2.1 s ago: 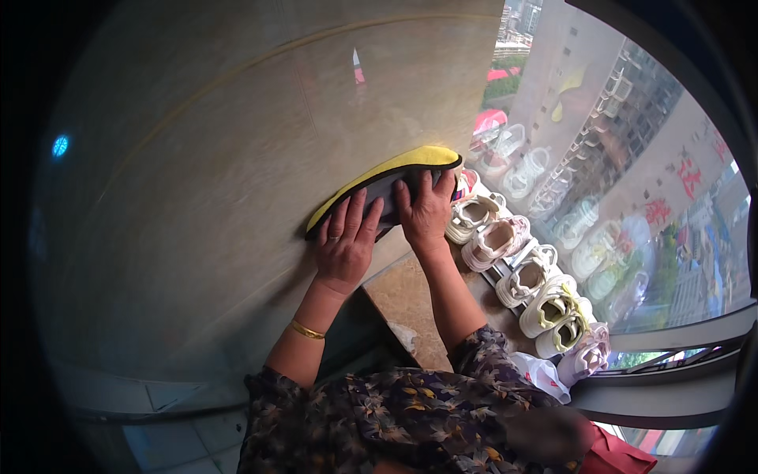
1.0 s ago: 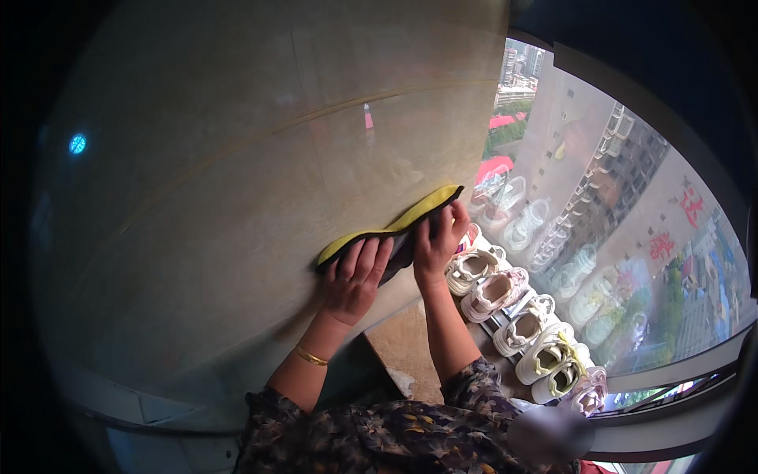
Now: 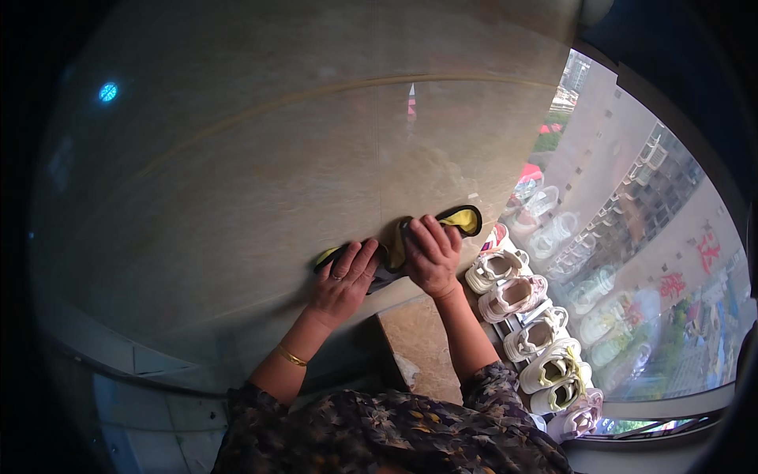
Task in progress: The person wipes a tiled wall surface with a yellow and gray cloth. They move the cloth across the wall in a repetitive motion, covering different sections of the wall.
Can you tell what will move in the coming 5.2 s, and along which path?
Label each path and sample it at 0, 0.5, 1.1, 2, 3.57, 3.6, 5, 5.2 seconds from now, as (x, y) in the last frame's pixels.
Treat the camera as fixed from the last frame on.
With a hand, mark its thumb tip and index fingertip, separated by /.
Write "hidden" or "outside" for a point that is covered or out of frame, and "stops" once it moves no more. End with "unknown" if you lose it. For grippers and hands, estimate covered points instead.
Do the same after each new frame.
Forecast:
yellow and gray cloth: (393, 249) (377, 248) (330, 244) (321, 239) (388, 305) (397, 293) (272, 246) (282, 272)
left hand: (370, 273)/(375, 254) (345, 266)/(349, 244) (304, 243)/(286, 226) (323, 261)/(295, 227) (378, 304)/(388, 290) (381, 300)/(391, 286) (269, 274)/(233, 240) (290, 290)/(272, 271)
right hand: (410, 249)/(406, 234) (414, 229)/(414, 214) (384, 220)/(384, 207) (345, 239)/(336, 215) (413, 299)/(411, 292) (418, 296)/(417, 287) (306, 241)/(299, 213) (303, 283)/(288, 276)

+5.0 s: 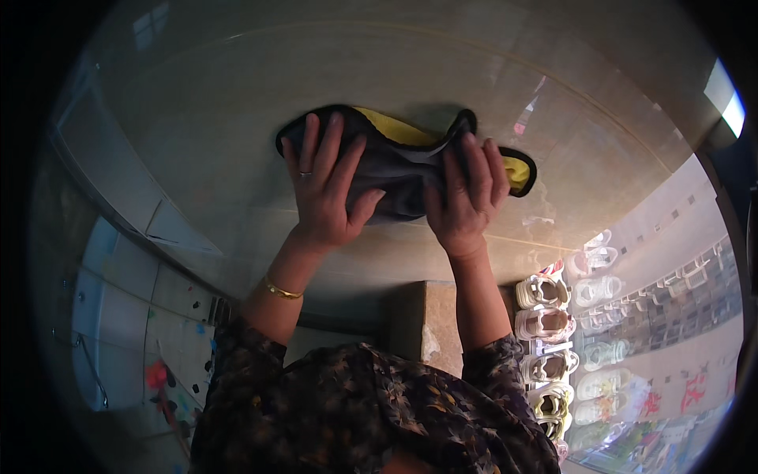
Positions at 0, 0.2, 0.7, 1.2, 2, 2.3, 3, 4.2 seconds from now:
yellow and gray cloth: (400, 164) (379, 194) (364, 188) (343, 167) (338, 197) (332, 191) (262, 157) (219, 150)
left hand: (379, 188)/(359, 137) (375, 215)/(365, 189) (348, 200)/(338, 175) (319, 177)/(301, 143) (319, 200)/(311, 181) (333, 201)/(324, 180) (244, 164)/(236, 141) (215, 150)/(199, 132)
right hand: (434, 177)/(447, 148) (395, 214)/(388, 201) (392, 200)/(382, 183) (377, 181)/(375, 150) (370, 212)/(355, 198) (344, 214)/(336, 200) (299, 172)/(286, 144) (250, 168)/(230, 139)

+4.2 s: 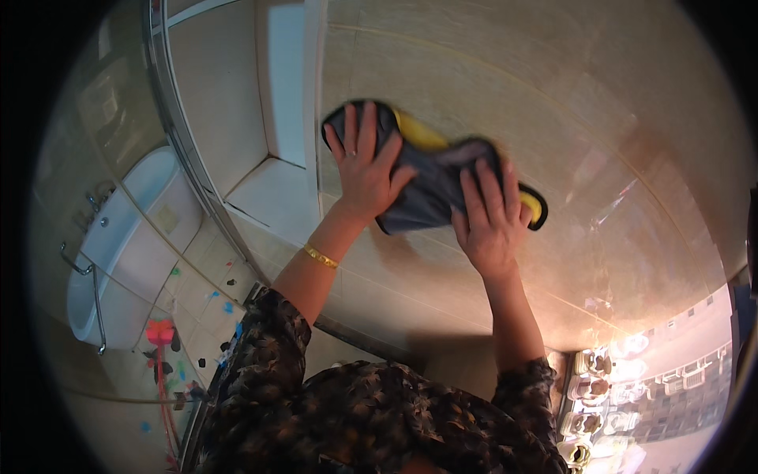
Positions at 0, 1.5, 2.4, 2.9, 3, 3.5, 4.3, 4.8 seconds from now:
yellow and gray cloth: (429, 172) (369, 243) (355, 268) (369, 277) (348, 258) (370, 295) (394, 239) (422, 245)
left hand: (415, 166)/(398, 137) (364, 239)/(349, 216) (336, 257)/(331, 248) (354, 261)/(360, 256) (332, 256)/(341, 248) (350, 287)/(367, 281) (427, 255)/(398, 232) (447, 260)/(425, 233)
right hand: (461, 206)/(464, 173) (394, 263)/(380, 250) (375, 278)/(363, 267) (382, 285)/(373, 276) (365, 269)/(354, 257) (390, 295)/(381, 289) (489, 263)/(484, 253) (488, 263)/(482, 258)

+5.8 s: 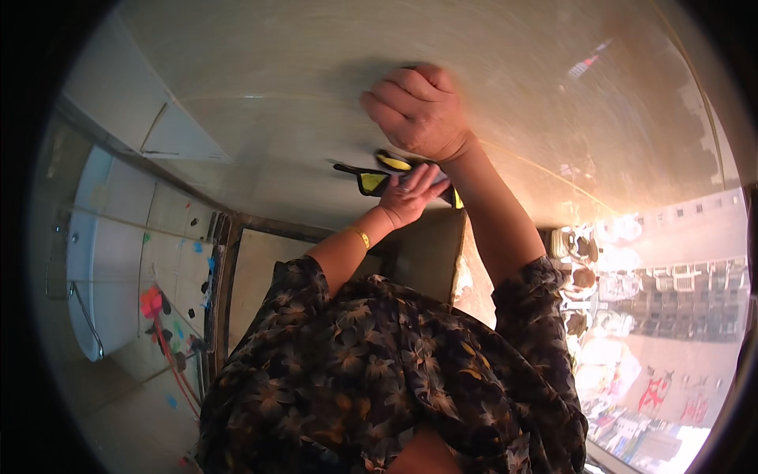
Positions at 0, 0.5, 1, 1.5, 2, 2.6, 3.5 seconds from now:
yellow and gray cloth: (403, 180) (363, 194) (265, 165) (301, 185) (399, 196) (236, 146) (183, 66)
left hand: (431, 196)/(439, 184) (363, 205)/(382, 200) (277, 178)/(285, 164) (302, 174)/(292, 169) (391, 181)/(392, 172) (213, 135)/(227, 125) (198, 68)/(170, 52)
right hand: (385, 112)/(373, 104) (390, 111)/(377, 103) (345, 95)/(328, 92) (310, 96)/(294, 96) (304, 104)/(288, 102) (308, 95)/(287, 93) (214, 70)/(192, 71)

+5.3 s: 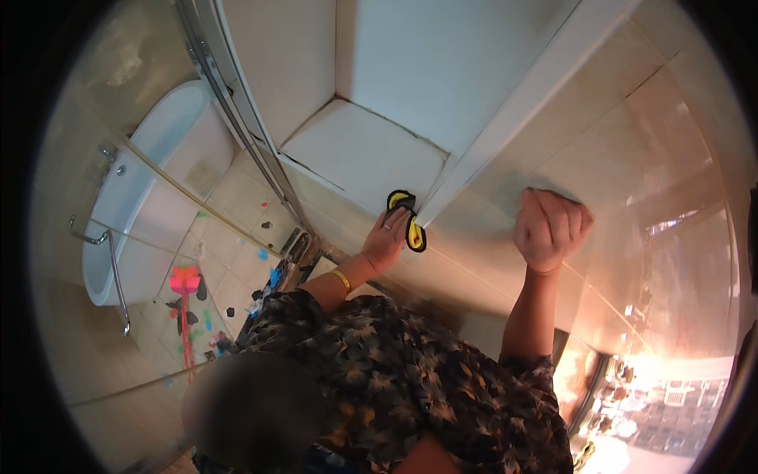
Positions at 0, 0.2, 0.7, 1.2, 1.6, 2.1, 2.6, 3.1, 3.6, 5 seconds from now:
yellow and gray cloth: (405, 220) (386, 207) (391, 191) (394, 190) (397, 185) (408, 188) (464, 137) (470, 153) (536, 47) (350, 153)
left hand: (402, 238)/(408, 216) (385, 220)/(394, 204) (363, 200)/(367, 181) (357, 203)/(365, 183) (362, 193)/(367, 179) (404, 190)/(404, 179) (452, 160)/(470, 135) (473, 184)/(489, 155) (568, 85)/(585, 35) (317, 189)/(322, 173)
right hand: (538, 203)/(526, 194) (470, 229)/(461, 219) (378, 208)/(386, 188) (369, 200)/(380, 184) (372, 195)/(378, 179) (408, 180)/(413, 177) (394, 145)/(393, 115) (412, 154)/(411, 133) (450, 85)/(447, 64) (330, 157)/(337, 136)

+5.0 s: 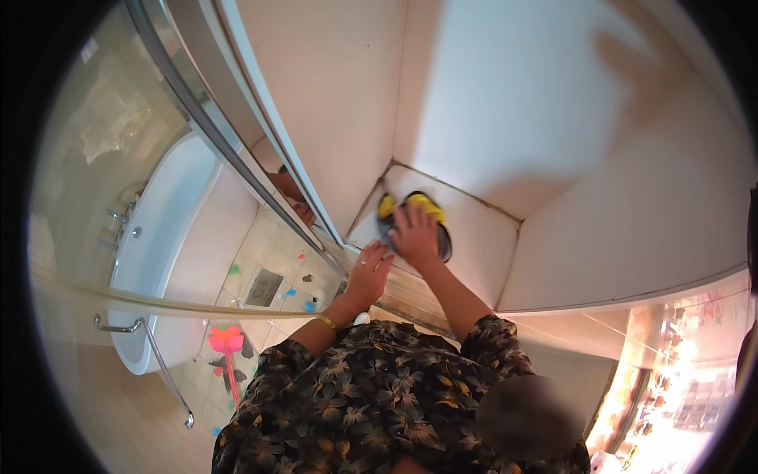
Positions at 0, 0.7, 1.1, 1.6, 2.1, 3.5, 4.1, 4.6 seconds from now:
yellow and gray cloth: (415, 225) (381, 230) (341, 182) (309, 108) (303, 112) (350, 183) (329, 125) (282, 138)
left hand: (388, 273)/(392, 255) (376, 276)/(389, 261) (346, 243)/(346, 233) (307, 220)/(303, 203) (314, 211)/(272, 185) (320, 189)/(308, 170) (311, 207)/(261, 190) (272, 215)/(244, 196)
right hand: (392, 231)/(397, 206) (370, 239)/(365, 227) (339, 191)/(343, 160) (297, 149)/(288, 106) (287, 146)/(279, 114) (323, 213)/(343, 176) (313, 146)/(316, 113) (257, 171)/(239, 154)

